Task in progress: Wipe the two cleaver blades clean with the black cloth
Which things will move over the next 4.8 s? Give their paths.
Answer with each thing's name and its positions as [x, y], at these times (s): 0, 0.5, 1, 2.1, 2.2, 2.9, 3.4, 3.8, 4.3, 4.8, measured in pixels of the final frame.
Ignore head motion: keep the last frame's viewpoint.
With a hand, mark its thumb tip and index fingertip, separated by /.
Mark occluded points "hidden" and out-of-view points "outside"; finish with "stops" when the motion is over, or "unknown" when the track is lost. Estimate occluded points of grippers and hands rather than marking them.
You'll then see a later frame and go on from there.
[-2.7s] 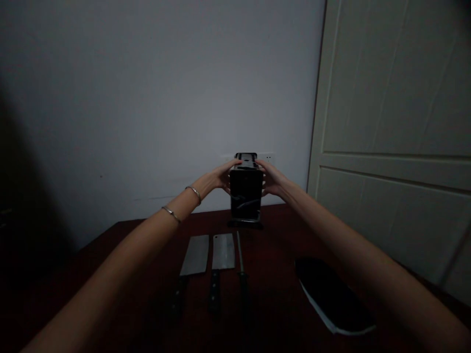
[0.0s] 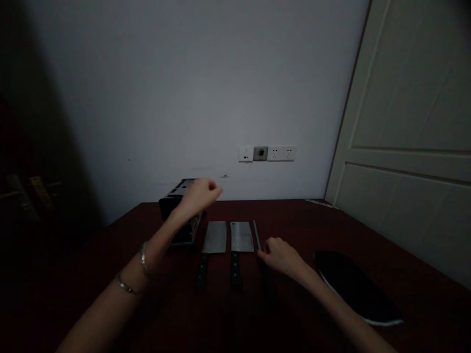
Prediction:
plain steel cleaver with black handle: [212, 247] [212, 247] [212, 247] [212, 247] [212, 247] [219, 245] [221, 247] stops
black-handled cleaver with hole in blade: [240, 246] [241, 246] [242, 245] [253, 244] stops
honing rod with black handle: [260, 250] [261, 256] [264, 255] [274, 255] stops
black cloth with white underside: [355, 288] [355, 288] [355, 288] [355, 288] [355, 288] [355, 288] [357, 289] [356, 289] [316, 248] [210, 262]
left hand: [219, 191]/[216, 198] [243, 265]/[230, 270] [241, 262]/[233, 265] [243, 256]/[230, 262] [226, 263]/[213, 262] [215, 265]/[207, 268] [218, 267]/[209, 271] [224, 265]/[210, 274] [241, 238]/[238, 230] [200, 239]/[209, 239]
right hand: [260, 251]/[265, 255] [260, 267]/[268, 270] [265, 266]/[270, 270] [274, 263]/[281, 274] [272, 261]/[282, 276] unknown

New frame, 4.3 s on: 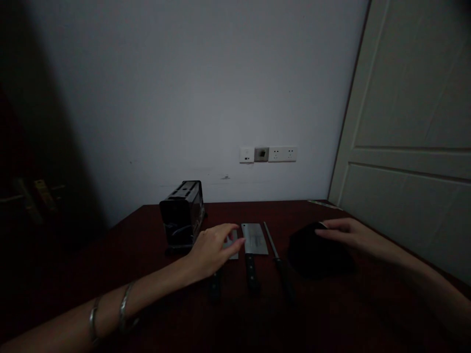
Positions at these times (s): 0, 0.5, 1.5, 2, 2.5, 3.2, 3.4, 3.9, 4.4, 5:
black cloth with white underside: [320, 251] [210, 265] [159, 304] stops
left hand: [243, 241]/[239, 233] [201, 242]/[210, 241] [171, 237]/[172, 214] [168, 232]/[173, 217] [154, 212]/[157, 210] [210, 234]/[215, 228] [210, 237]/[214, 234] stops
right hand: [317, 234]/[313, 240] [243, 239]/[243, 251] unknown

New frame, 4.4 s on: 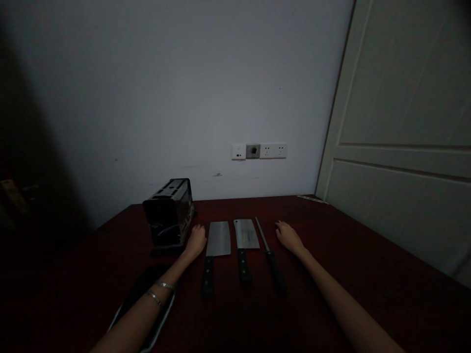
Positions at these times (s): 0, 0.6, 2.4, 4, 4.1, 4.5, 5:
plain steel cleaver with black handle: [216, 249] [216, 249] [218, 243] [237, 201] [239, 202] [247, 207] [242, 208]
left hand: [200, 238]/[205, 231] [200, 237]/[204, 231] [132, 236]/[138, 230] unknown
right hand: [278, 230]/[275, 224] [278, 230]/[275, 224] [204, 253]/[210, 255] [238, 203]/[241, 217] [240, 203]/[242, 217] [249, 205]/[249, 219] [246, 208]/[246, 222]

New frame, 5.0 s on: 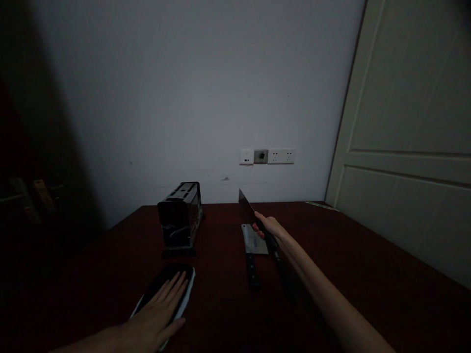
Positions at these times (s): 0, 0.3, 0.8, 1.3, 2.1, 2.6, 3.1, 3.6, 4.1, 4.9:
plain steel cleaver with black handle: [251, 213] [251, 215] [256, 219] [252, 223] [252, 225] [252, 226] [252, 227] [257, 226] [258, 225] [258, 223]
black cloth with white underside: [163, 299] [164, 295] [205, 254] [226, 197] [242, 200] [240, 200] [240, 201] [251, 208] [256, 207] [254, 201]
left hand: [177, 320]/[188, 283] [179, 303]/[191, 279] [201, 231]/[206, 237] [223, 184]/[228, 190] [243, 198]/[247, 196] [245, 206]/[247, 195] [246, 210]/[248, 199] [258, 225]/[263, 211] [263, 226]/[271, 213] [264, 214]/[267, 202]
right hand: [255, 213]/[255, 227] [256, 214]/[255, 227] [261, 216]/[259, 226] [261, 221]/[259, 232] [261, 224]/[259, 233] [261, 223]/[260, 235] [260, 223]/[259, 238] [265, 222]/[265, 233] stops

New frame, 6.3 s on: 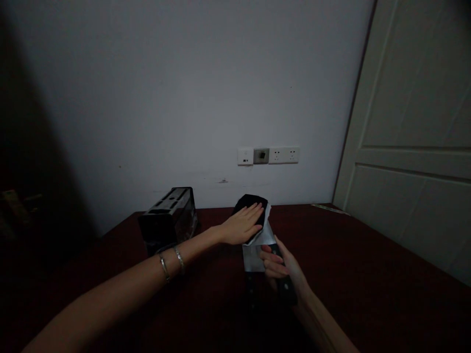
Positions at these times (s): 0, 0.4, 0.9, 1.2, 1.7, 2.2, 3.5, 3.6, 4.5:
black cloth with white underside: [251, 219] [258, 226] [257, 222] [256, 219] [259, 225] [261, 232] [251, 225] [247, 219] [231, 203]
left hand: [261, 228]/[264, 211] [269, 240]/[275, 220] unknown

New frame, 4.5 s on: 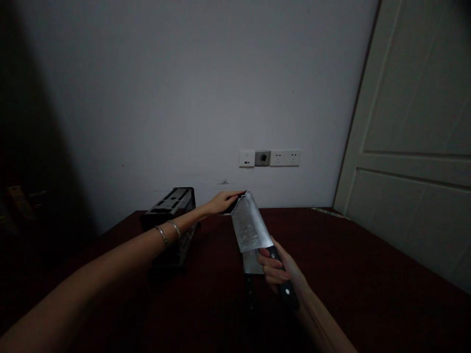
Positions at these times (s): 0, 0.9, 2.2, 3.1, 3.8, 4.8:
plain steel cleaver with black handle: [255, 235] [256, 234] [252, 233] [250, 227] [249, 226] [246, 224]
black cloth with white underside: [232, 204] [219, 250] [221, 274] [221, 287] stops
left hand: [238, 197]/[245, 193] [223, 237]/[228, 238] [223, 256]/[217, 257] [256, 237]/[255, 255] [251, 234]/[254, 251] [252, 233]/[256, 251]
right hand: [268, 238]/[270, 255] [265, 233]/[261, 256] [259, 238]/[254, 259] [241, 254]/[241, 251] [240, 250]/[241, 251] [240, 249]/[242, 259]

